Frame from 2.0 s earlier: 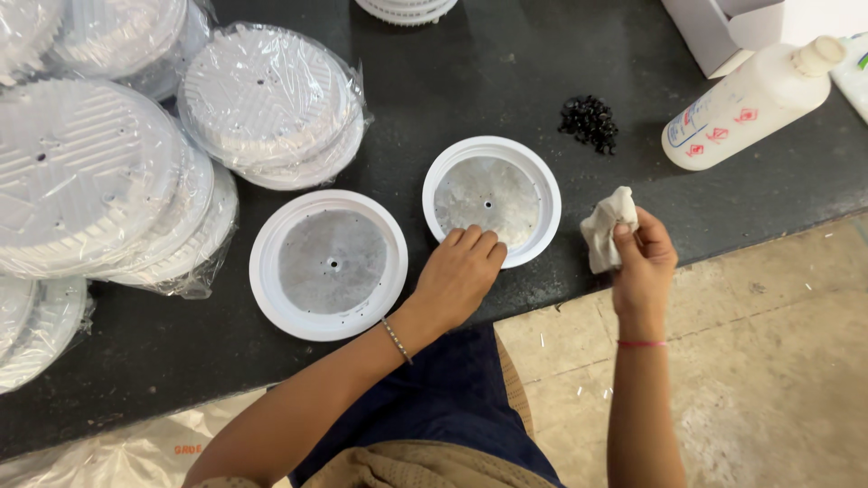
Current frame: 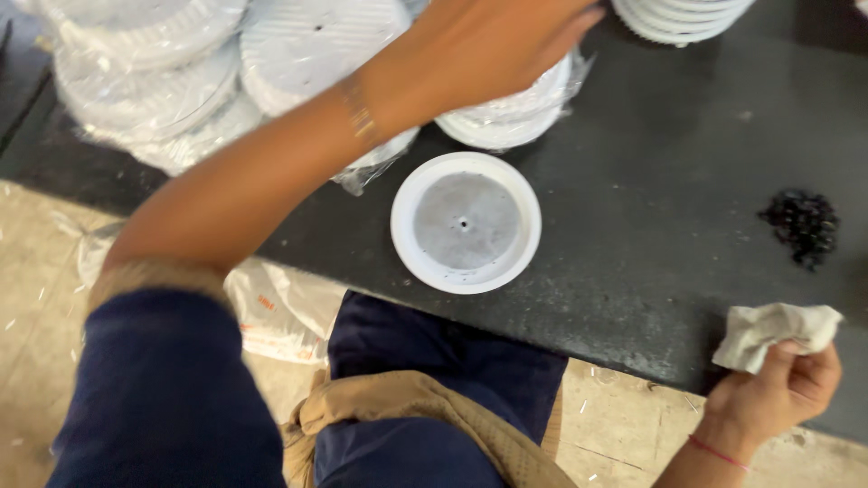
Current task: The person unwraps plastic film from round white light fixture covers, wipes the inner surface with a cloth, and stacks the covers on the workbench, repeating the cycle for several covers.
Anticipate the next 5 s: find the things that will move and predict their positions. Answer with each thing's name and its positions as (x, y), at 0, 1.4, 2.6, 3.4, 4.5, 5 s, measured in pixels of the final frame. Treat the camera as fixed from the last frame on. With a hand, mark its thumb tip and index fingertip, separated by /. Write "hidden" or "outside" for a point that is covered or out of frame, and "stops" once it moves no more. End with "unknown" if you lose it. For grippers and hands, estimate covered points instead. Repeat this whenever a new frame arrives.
round white light cover: (465, 222) (458, 228) (475, 243) (497, 242) (502, 248) (501, 249)
crumpled white cloth: (773, 333) (441, 158) (748, 336) (717, 290) (714, 310) (714, 310)
left hand: (526, 56)/(540, 36) (524, 334)/(509, 286) (428, 311)/(442, 283) (457, 190)/(465, 190) (416, 173)/(447, 191) (415, 176)/(445, 191)
right hand: (781, 338)/(801, 332) (457, 182)/(446, 165) (772, 336)/(776, 316) (702, 290)/(727, 270) (750, 237)/(753, 231) (537, 246)/(534, 230)

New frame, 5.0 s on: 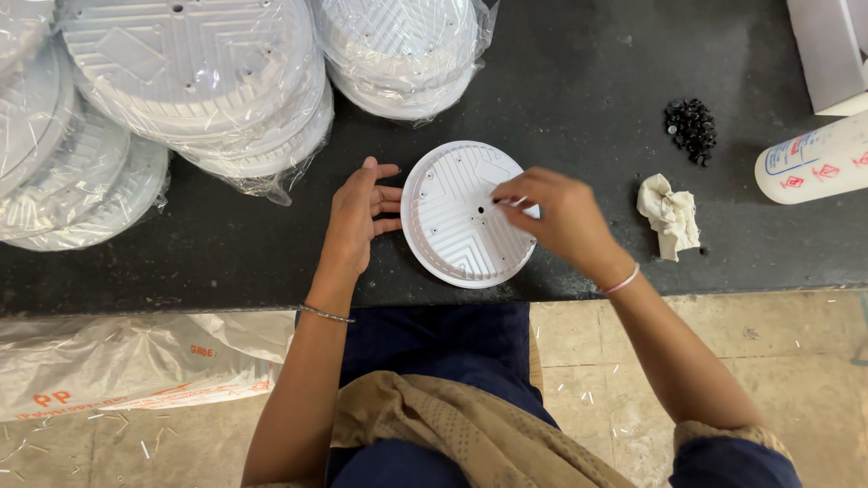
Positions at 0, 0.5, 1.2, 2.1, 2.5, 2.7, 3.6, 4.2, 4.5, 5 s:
round white light cover: (471, 214) (467, 215) (468, 218) (497, 234) outside outside hidden hidden hidden outside
small black plug: (496, 202) (479, 211) (479, 214) (500, 256) hidden hidden hidden hidden hidden hidden
clear plastic bag: (404, 24) (404, 24) (404, 24) (404, 24) (404, 24) (404, 24) (404, 24) (399, 10) (409, 22) (485, 86)
round white light cover: (399, 22) (399, 22) (399, 22) (399, 22) (399, 22) (399, 22) (399, 22) (399, 22) (401, 19) (478, 80)
left hand: (368, 162)/(397, 171) (369, 163)/(395, 171) (426, 216)/(418, 180) (442, 250)/(440, 190) (423, 228)/(383, 180) (423, 233)/(397, 197) (416, 227)/(410, 211) (410, 209)/(386, 181) (385, 72)/(357, 67) (468, 152)/(417, 90)
right hand: (512, 201)/(506, 187) (487, 218)/(481, 206) (482, 218)/(471, 132) (560, 199)/(534, 193) outside outside unknown

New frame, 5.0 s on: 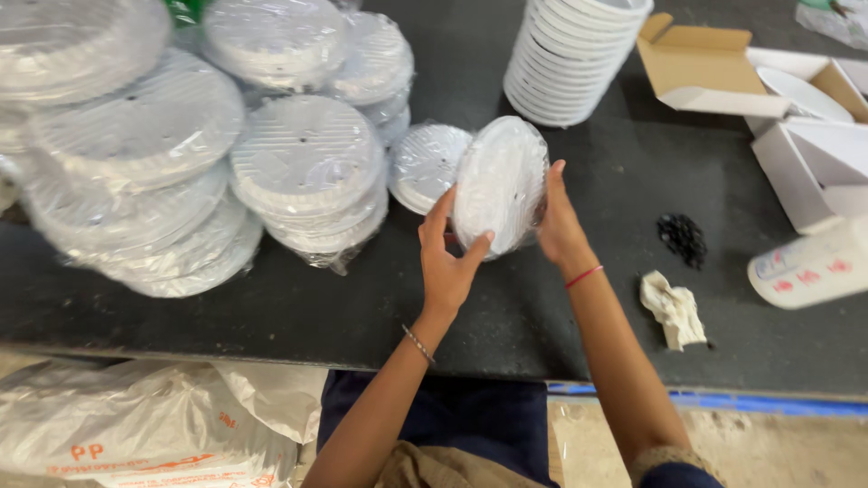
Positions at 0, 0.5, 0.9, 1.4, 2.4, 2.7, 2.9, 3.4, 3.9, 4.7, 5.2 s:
clear plastic bag: (500, 187) (528, 234) (526, 238) (534, 250) (536, 268) (560, 274) (542, 294) (546, 298) (562, 295) (535, 314) (429, 299)
round white light cover: (496, 186) (516, 234) (514, 238) (511, 246) (514, 266) (535, 272) (517, 292) (525, 292) (525, 292) (509, 311) (550, 291)
round white light cover: hidden (553, 239) (554, 238) (561, 250) (569, 273) (568, 280) (541, 298) hidden hidden (512, 318) (550, 296)
left hand: (488, 238)/(451, 191) (532, 243)/(533, 201) (525, 239)/(522, 228) (515, 228)/(509, 207) (456, 226)/(451, 222) (509, 231)/(505, 228) (553, 255)/(551, 246) (573, 284)/(573, 272) (559, 284)/(553, 266) (445, 268)/(452, 272) (348, 266)/(340, 255)
right hand: (563, 163)/(525, 161) (553, 229)/(552, 188) (550, 240)/(548, 230) (575, 240)/(572, 215) (620, 273)/(616, 271) (644, 281)/(645, 266) (606, 290)/(591, 273) (594, 339)/(570, 320) (645, 299)/(663, 266) (575, 328)/(573, 315) (618, 315)/(614, 308)

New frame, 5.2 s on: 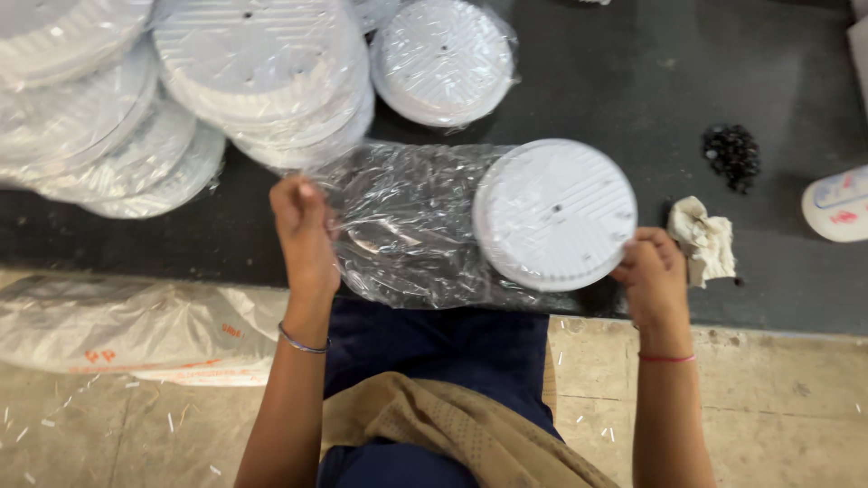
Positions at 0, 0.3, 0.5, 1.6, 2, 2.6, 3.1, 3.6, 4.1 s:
clear plastic bag: (414, 224) (454, 248) (355, 253) hidden hidden hidden hidden hidden hidden
round white light cover: (556, 214) (580, 181) (590, 179) (548, 188) (539, 187) (593, 220) (438, 232) (407, 241) (413, 233)
round white light cover: (553, 222) (572, 191) (573, 190) (536, 191) (540, 187) (545, 184) (545, 184) (552, 187) (584, 184)
left hand: (321, 184)/(313, 170) (400, 273)/(404, 243) (285, 306)/(294, 288) (313, 285)/(314, 279) (319, 349)/(333, 350) (533, 266)/(511, 198) (290, 246)/(356, 220) (343, 256)/(340, 214) (337, 209)/(327, 187)
right hand: (630, 242)/(628, 234) (654, 220)/(651, 220) (658, 222)/(652, 218) (616, 228)/(611, 222) (613, 226)/(607, 216) (666, 235)/(649, 218) (527, 288)/(519, 279) (512, 261)/(511, 235) (643, 234)/(656, 207)

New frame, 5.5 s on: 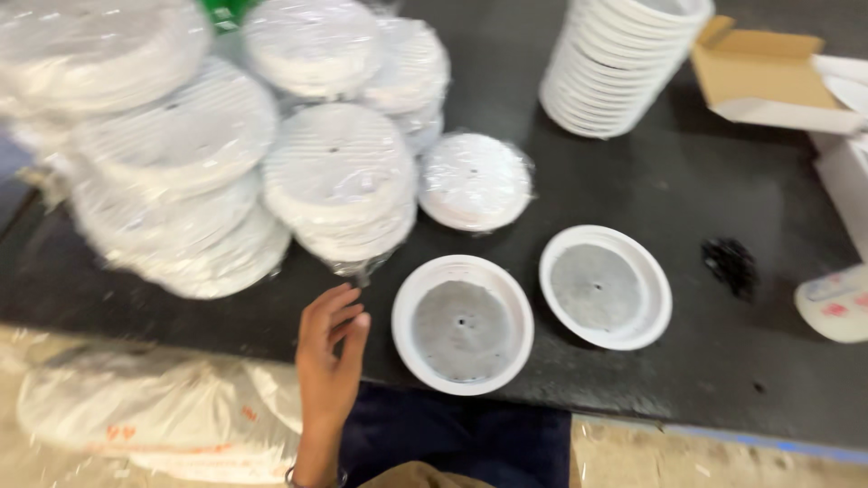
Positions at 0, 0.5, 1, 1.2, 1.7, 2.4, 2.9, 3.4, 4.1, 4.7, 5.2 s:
crumpled white cloth: hidden hidden hidden outside (673, 252) (522, 263) (545, 227) (604, 217) (534, 318) (652, 338) (618, 232)
left hand: (362, 318)/(353, 293) (332, 321)/(330, 301) (410, 329)/(410, 311) (525, 356)/(528, 338) (666, 371)/(637, 311) (643, 351)/(644, 314) (641, 354)/(638, 315) (637, 354)/(640, 314) (647, 420)/(662, 377) (665, 360)/(630, 293) (658, 375)/(624, 297)

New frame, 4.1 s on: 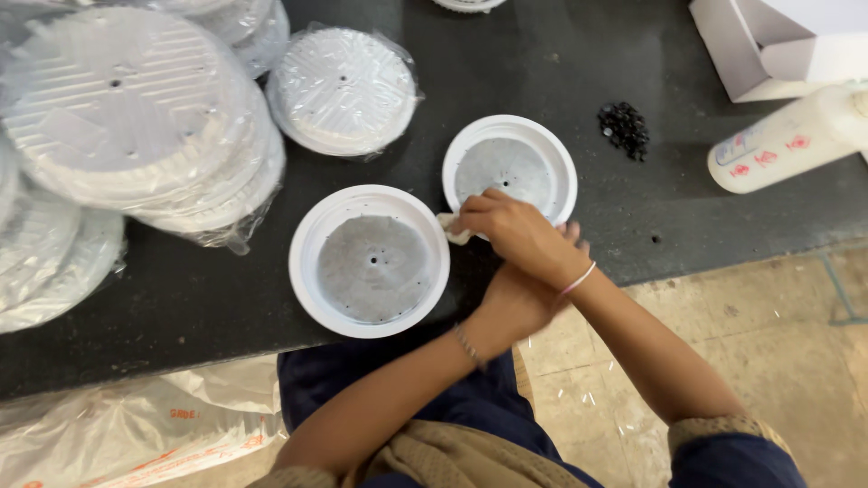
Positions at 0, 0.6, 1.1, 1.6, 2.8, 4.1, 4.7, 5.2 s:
crumpled white cloth: (454, 226) (569, 212) (523, 112) (563, 168) (444, 208) (368, 195) (349, 198) (367, 193)
left hand: (571, 291)/(578, 249) (579, 234)/(539, 177) (575, 249)/(534, 183) (573, 251)/(531, 182) (455, 281)/(412, 237) (445, 282)/(409, 238) stops
right hand: (486, 235)/(460, 231) (588, 228)/(574, 213) (543, 121)/(525, 120) (581, 173)/(563, 164) (445, 210)/(441, 193) (352, 185)/(347, 172) (355, 179)/(350, 170) (362, 178)/(354, 165)

